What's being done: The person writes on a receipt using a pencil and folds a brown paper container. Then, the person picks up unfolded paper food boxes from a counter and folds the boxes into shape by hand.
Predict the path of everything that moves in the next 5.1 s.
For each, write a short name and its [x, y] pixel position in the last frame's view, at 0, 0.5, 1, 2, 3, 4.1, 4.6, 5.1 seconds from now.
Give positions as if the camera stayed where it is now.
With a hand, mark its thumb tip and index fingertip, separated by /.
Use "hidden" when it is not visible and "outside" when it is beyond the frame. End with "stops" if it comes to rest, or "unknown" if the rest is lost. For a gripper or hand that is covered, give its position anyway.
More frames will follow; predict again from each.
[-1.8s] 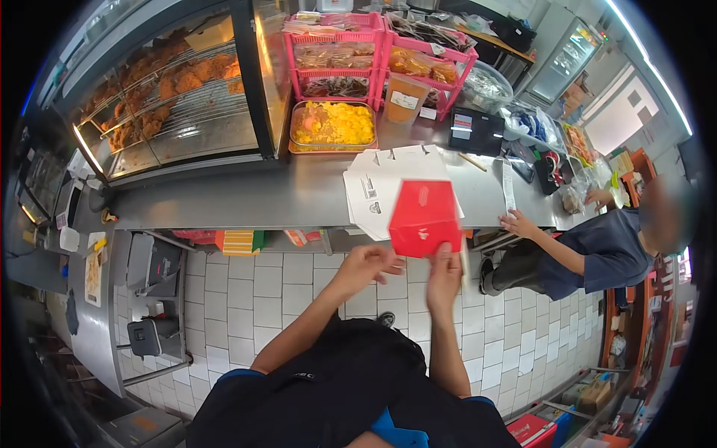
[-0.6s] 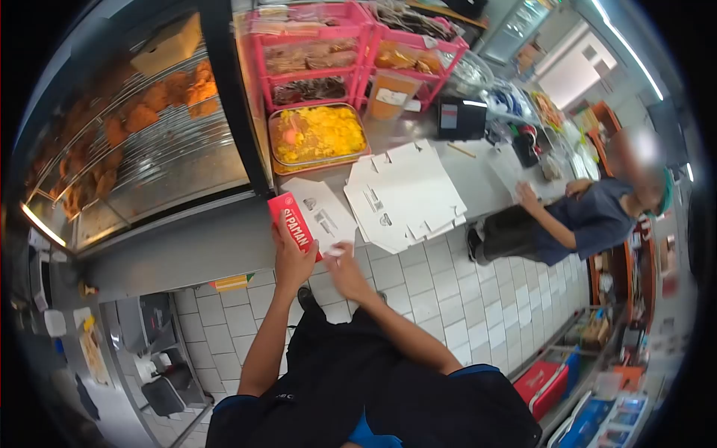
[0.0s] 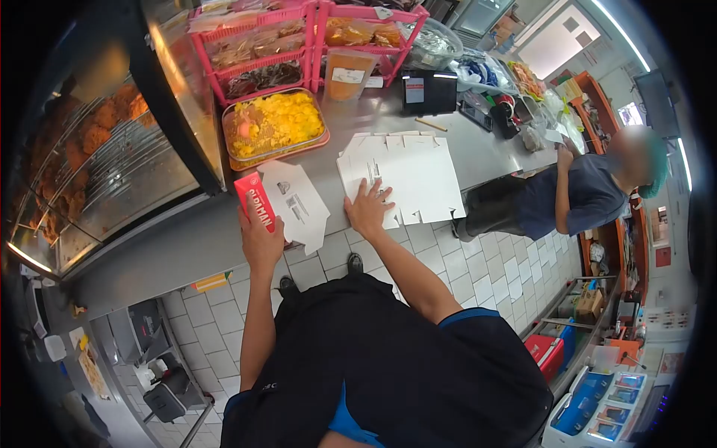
red and white paper food box: [401, 179] [400, 172] [353, 154] [369, 202] [409, 185] [458, 184] [419, 216] [389, 159]
left hand: [279, 217]/[250, 189] [283, 222]/[258, 193] [347, 192]/[335, 174] [353, 188]/[354, 160] [392, 192]/[393, 170] [392, 189]/[393, 189] [357, 178]/[376, 165] [432, 230]/[406, 181]
right hand: [347, 196]/[367, 177] [376, 192]/[380, 184] [382, 223]/[394, 196] [422, 278]/[409, 272] [436, 244]/[462, 220] [424, 218]/[421, 198] [407, 225]/[412, 206] [410, 214]/[413, 213]

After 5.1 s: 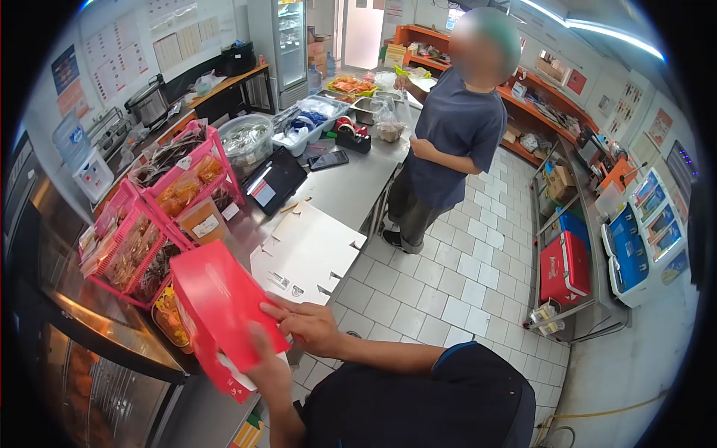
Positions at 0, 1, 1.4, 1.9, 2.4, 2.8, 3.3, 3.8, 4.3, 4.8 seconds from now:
red and white paper food box: [230, 384] [230, 384] [230, 384] [230, 384] [230, 384] [230, 384] [222, 365] [215, 359] [220, 361] [213, 362]
red and white paper food box: [227, 305] [264, 324] [219, 300] [261, 288] [301, 313] [257, 344] [231, 345] [229, 346] [228, 336] [230, 347]
left hand: [287, 331]/[249, 310] [257, 323]/[249, 307] [231, 315]/[218, 302] [252, 320]/[265, 326] [306, 352]/[286, 324] [233, 369]/[214, 345] [252, 362]/[208, 351] [257, 370]/[212, 352] stops
right hand: [286, 318]/[286, 317] [293, 339]/[269, 315] [289, 352]/[278, 344] [285, 304]/[280, 300] [287, 329]/[281, 324] [287, 332]/[287, 317] [258, 357]/[247, 340] [253, 362]/[226, 351] [258, 353]/[228, 344] [256, 348]/[232, 351]

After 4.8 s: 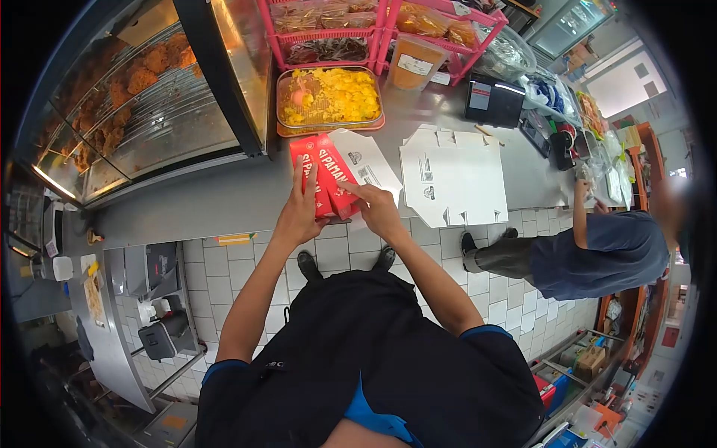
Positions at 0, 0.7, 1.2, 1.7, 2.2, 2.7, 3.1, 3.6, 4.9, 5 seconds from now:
red and white paper food box: [306, 168] [303, 167] [309, 170] [313, 170] [325, 186] [327, 184] [327, 175] [317, 181] stops
red and white paper food box: [339, 175] [339, 174] [337, 171] [336, 170] [353, 185] [357, 178] [351, 166] [337, 169] [342, 180] [342, 180]
red and white paper food box: [454, 176] [454, 176] [454, 176] [454, 176] [454, 176] [454, 176] [454, 172] [386, 222] [124, 341] [119, 359]
left hand: [329, 214]/[316, 161] [325, 216]/[314, 162] [325, 218]/[319, 167] [332, 209]/[313, 163] [325, 146]/[317, 129] [328, 146]/[318, 130] [293, 194]/[278, 179] [282, 241]/[279, 218] [154, 328]/[152, 317] [147, 330]/[139, 321]
right hand: [358, 199]/[339, 180] [349, 215]/[337, 190] [343, 207]/[331, 186] [347, 211]/[340, 195] [333, 133]/[323, 123] [390, 158]/[413, 144] [417, 184]/[422, 178] [477, 160]/[490, 141] [174, 329]/[151, 349] [158, 330]/[135, 337]

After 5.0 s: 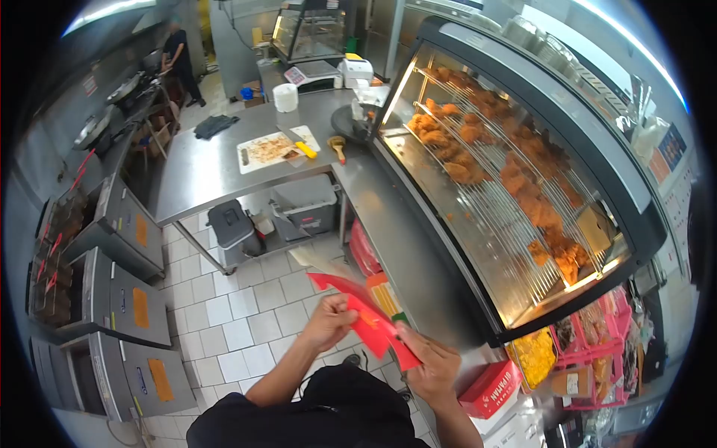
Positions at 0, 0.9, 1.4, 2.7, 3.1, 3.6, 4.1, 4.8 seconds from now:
red and white paper food box: [361, 314] [374, 305] [373, 316] [513, 314] [495, 324] [403, 311] [342, 259] [338, 296]
left hand: [358, 311]/[362, 296] [385, 313]/[385, 297] [393, 320]/[396, 309] [393, 284]/[406, 281] [412, 298]/[411, 290] [365, 293]/[381, 289] [393, 310]/[357, 264] [355, 279]/[356, 268]
right hand: [403, 353]/[392, 330] [414, 317]/[421, 291] [403, 328]/[407, 312] [466, 350]/[467, 333] [452, 336]/[450, 323] [393, 327]/[411, 304] [380, 305]/[391, 299] [376, 305]/[387, 253]

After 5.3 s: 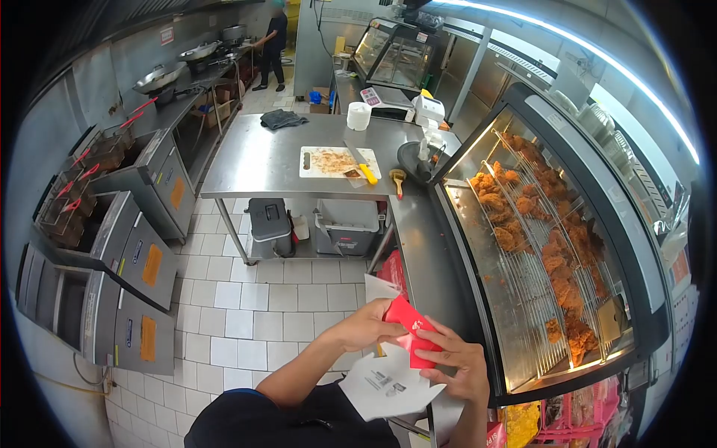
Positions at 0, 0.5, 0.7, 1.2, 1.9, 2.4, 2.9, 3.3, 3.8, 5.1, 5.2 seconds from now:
red and white paper food box: [408, 339] [399, 294] [428, 329] [446, 318] [484, 433] [495, 434] outside outside [363, 439] outside outside
left hand: [411, 327]/[415, 316] [405, 292]/[409, 284] [430, 331]/[434, 320] [424, 358]/[429, 356] [472, 408]/[465, 408] [479, 410]/[478, 419] outside outside [367, 417]/[387, 415] [385, 441]/[386, 437] [387, 441]/[387, 437]
right hand: [420, 367]/[423, 345] [431, 385]/[434, 359] [446, 347]/[439, 337] [444, 350]/[435, 339] [480, 431]/[486, 429] [481, 444]/[494, 445] outside outside outside outside outside

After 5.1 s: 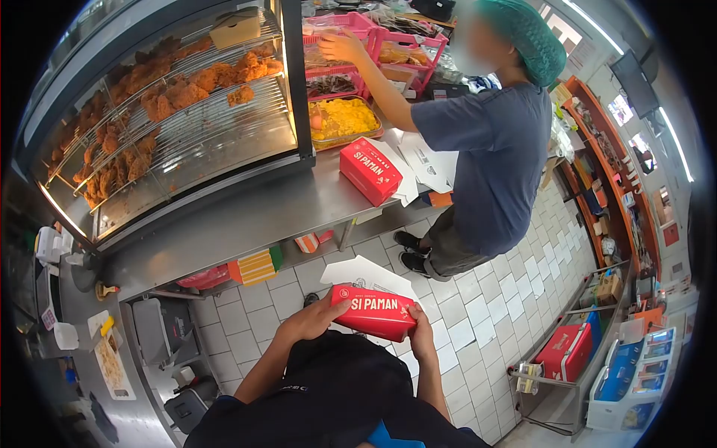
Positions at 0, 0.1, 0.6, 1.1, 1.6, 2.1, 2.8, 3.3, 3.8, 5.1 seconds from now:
red and white paper food box: [369, 172] [369, 172] [365, 164] [349, 175] [334, 180] [337, 178] [335, 173] [338, 178] [345, 187] [345, 180]
red and white paper food box: [388, 166] [388, 166] [389, 164] [374, 182] hidden hidden hidden hidden hidden hidden
red and white paper food box: [373, 308] [376, 307] [410, 319] [405, 268] [372, 192] [365, 177] [362, 177] [363, 177] [370, 191] [371, 174]
left hand: [349, 297]/[349, 285] [349, 292]/[349, 282] [397, 197]/[396, 163] [369, 191]/[361, 161] [354, 203]/[349, 168] [357, 200]/[350, 166] [357, 199]/[351, 165] [354, 184]/[349, 158] [353, 161]/[348, 143] [351, 155]/[343, 135]
right hand: [413, 305]/[404, 300] [416, 305]/[405, 301] [448, 330]/[437, 325] [441, 286]/[433, 288] [376, 206]/[388, 206] [369, 206]/[363, 186] [366, 207]/[370, 167] [376, 188]/[368, 182] [360, 150]/[350, 145] [361, 176]/[364, 183]

